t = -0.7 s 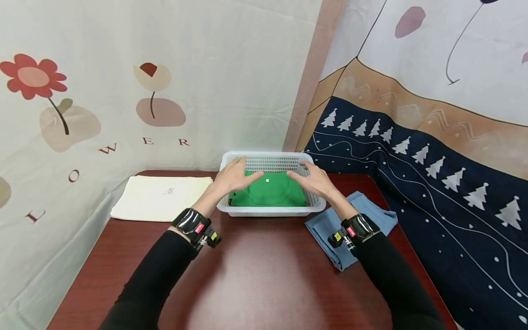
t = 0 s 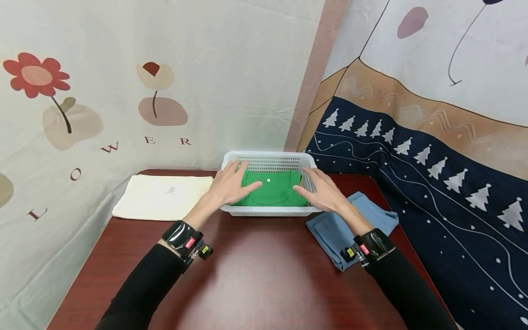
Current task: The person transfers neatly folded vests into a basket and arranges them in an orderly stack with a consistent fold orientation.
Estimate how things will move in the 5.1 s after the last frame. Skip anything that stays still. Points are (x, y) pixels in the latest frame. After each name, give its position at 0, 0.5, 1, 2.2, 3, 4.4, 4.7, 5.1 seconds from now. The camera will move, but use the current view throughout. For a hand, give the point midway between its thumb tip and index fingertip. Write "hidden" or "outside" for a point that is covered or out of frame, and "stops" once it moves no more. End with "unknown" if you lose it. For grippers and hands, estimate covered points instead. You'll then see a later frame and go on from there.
folded blue vest: (348, 230) (348, 230) (348, 230) (348, 230) (355, 233) (358, 239) (358, 242) (353, 244)
left hand: (255, 171) (264, 182) (278, 194) (328, 237) (323, 231) (318, 240) (315, 240) (314, 236)
right hand: (302, 177) (307, 186) (318, 196) (366, 206) (376, 204) (373, 213) (375, 219) (374, 224)

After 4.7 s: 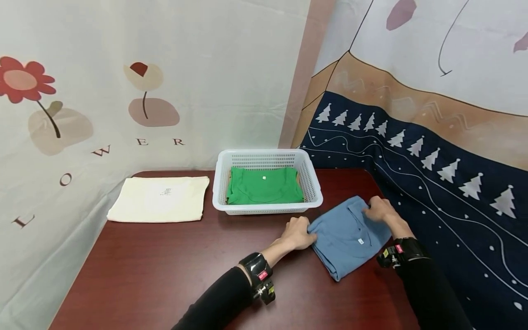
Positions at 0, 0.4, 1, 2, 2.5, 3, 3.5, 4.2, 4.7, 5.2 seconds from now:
folded blue vest: (349, 237) (344, 239) (332, 244) (311, 248) (311, 249) (308, 250) (298, 250) (287, 243) (281, 230) (273, 217)
left hand: (312, 236) (310, 232) (295, 228) (276, 232) (276, 243) (274, 244) (263, 241) (248, 234) (241, 220) (232, 207)
right hand: (370, 213) (369, 218) (361, 229) (342, 242) (342, 242) (339, 243) (332, 241) (326, 234) (320, 218) (313, 205)

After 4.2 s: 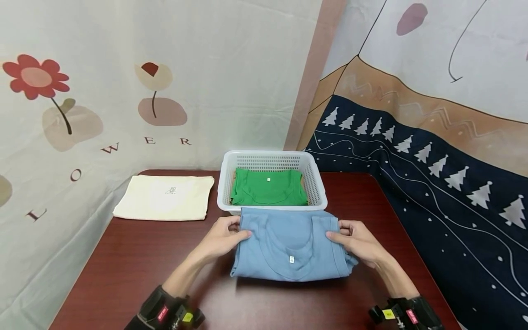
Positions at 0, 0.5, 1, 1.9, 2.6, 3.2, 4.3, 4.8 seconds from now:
folded blue vest: (290, 245) (284, 232) (277, 219) (271, 189) (269, 178) (268, 182) (270, 187) (271, 187)
left hand: (251, 235) (244, 220) (236, 208) (231, 177) (232, 165) (232, 171) (238, 175) (239, 171)
right hand: (329, 237) (324, 221) (317, 208) (309, 181) (306, 170) (303, 176) stops

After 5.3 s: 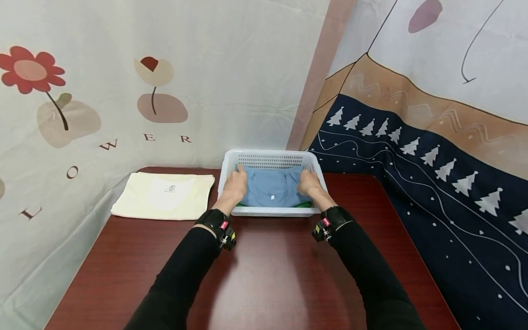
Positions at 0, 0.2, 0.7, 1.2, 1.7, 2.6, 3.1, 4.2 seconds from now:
left hand: (241, 174) (240, 174) (245, 173) (246, 168) (243, 160) (230, 160) (210, 173) (153, 192)
right hand: (304, 183) (303, 184) (299, 180) (300, 168) (303, 161) (309, 165) (301, 178) (218, 206)

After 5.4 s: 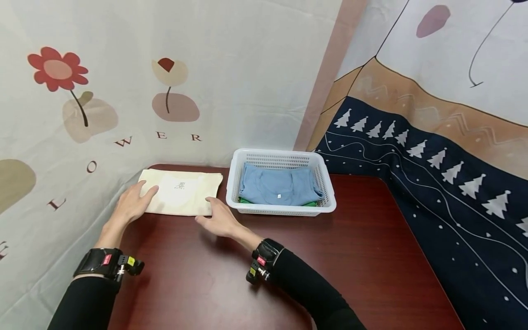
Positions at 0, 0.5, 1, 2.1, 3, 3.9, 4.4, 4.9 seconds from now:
folded cream vest: (177, 192) (178, 192) (178, 194) (174, 199) (174, 211) (177, 230) (182, 247) (186, 255)
left hand: (147, 184) (144, 183) (139, 192) (134, 196) (132, 205) (130, 226) (131, 243) (129, 254)
right hand: (201, 208) (206, 202) (207, 201) (204, 209) (209, 222) (222, 241) (233, 254) (243, 263)

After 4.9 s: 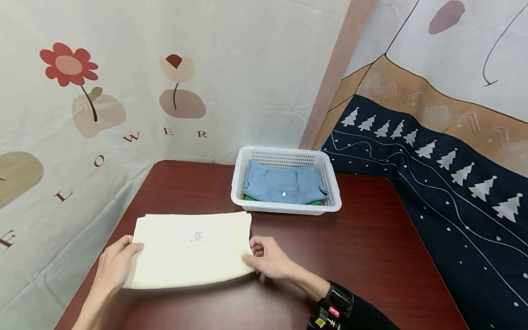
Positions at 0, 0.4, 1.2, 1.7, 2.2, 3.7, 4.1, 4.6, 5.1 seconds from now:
folded cream vest: (191, 250) (200, 246) (229, 230) (253, 209) (267, 193) (280, 167) (283, 169) (283, 175) (284, 179)
left hand: (136, 248) (145, 242) (176, 225) (202, 205) (217, 188) (239, 161) (244, 161) (243, 168) (249, 168)
right hand: (246, 260) (257, 257) (286, 244) (307, 226) (319, 210) (325, 178) (328, 176) (325, 182) (327, 186)

